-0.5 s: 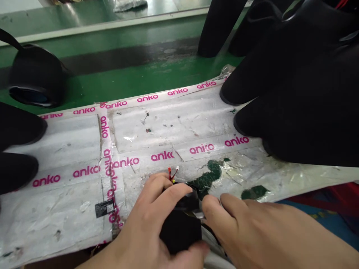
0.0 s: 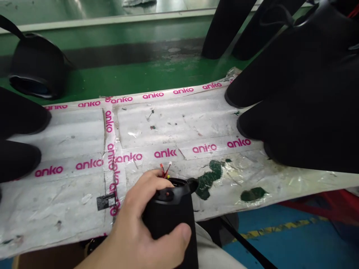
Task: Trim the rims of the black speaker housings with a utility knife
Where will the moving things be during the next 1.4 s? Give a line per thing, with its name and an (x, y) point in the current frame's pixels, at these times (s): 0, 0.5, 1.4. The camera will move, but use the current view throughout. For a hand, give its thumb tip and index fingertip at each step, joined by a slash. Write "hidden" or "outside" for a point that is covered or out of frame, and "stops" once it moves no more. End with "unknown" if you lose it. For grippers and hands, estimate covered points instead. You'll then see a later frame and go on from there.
black speaker housing with strap and wires: (171, 220) (188, 224) (186, 231)
blue utility knife: (215, 215) (231, 220) (225, 219)
left hand: (181, 216)/(183, 199) (198, 240)/(185, 177) (195, 237)/(199, 187)

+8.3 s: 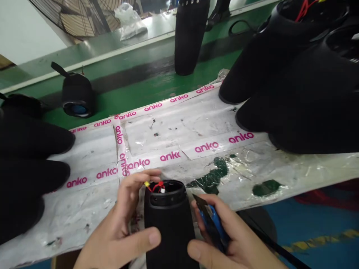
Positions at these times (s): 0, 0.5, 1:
black speaker housing with strap and wires: (169, 226) (146, 225) (180, 224)
left hand: (160, 229)/(152, 182) (167, 232)/(143, 196) (198, 245)/(178, 202)

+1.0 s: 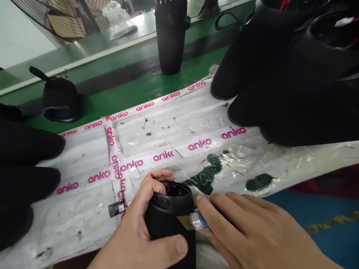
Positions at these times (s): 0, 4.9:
black speaker housing with strap and wires: (172, 226) (162, 223)
left hand: (189, 247)/(170, 203) (160, 256)/(151, 176)

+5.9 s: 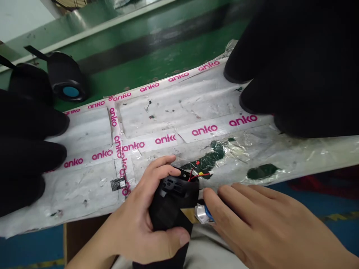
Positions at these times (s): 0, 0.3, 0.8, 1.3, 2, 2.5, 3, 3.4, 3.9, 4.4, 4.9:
black speaker housing with strap and wires: (169, 218) (170, 217) (174, 215) (168, 221) (171, 221) (179, 225) (166, 222) (171, 217) (174, 213) (173, 211) (171, 213)
blue utility knife: (205, 214) (200, 212) (196, 207) (206, 206) (202, 207) (210, 207) (213, 207) (216, 206) (215, 209) (210, 203) (208, 206)
left hand: (187, 238)/(181, 172) (186, 236)/(181, 172) (180, 226)/(189, 179) (189, 216)/(184, 177) (185, 217)/(188, 182) (187, 209)/(185, 179) (180, 212)/(171, 170) (171, 214)/(187, 169) (169, 218)/(193, 178) (173, 216)/(193, 175) (172, 217)/(188, 180)
right hand: (231, 213)/(203, 200) (231, 216)/(203, 202) (231, 217)/(205, 204) (214, 202)/(203, 199) (232, 213)/(216, 220) (273, 237)/(251, 241) (228, 206)/(212, 204) (241, 204)/(208, 190) (235, 203)/(208, 193) (231, 201)/(207, 193) (216, 203)/(202, 186)

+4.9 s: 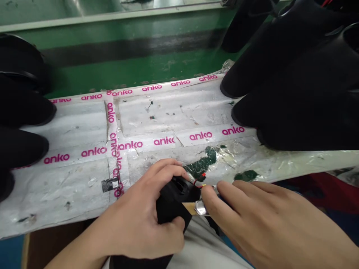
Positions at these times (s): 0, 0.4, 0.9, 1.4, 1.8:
black speaker housing with strap and wires: (171, 214) (171, 212) (175, 216) (158, 234) (163, 233)
blue utility knife: (204, 207) (202, 208) (215, 202) (213, 210) (212, 217)
left hand: (171, 219)/(190, 181) (172, 222)/(192, 184) (177, 217)/(197, 187) (171, 212)/(179, 180) (184, 221)/(182, 170)
right hand: (211, 204)/(200, 188) (203, 200)/(197, 184) (222, 216)/(206, 206) unknown

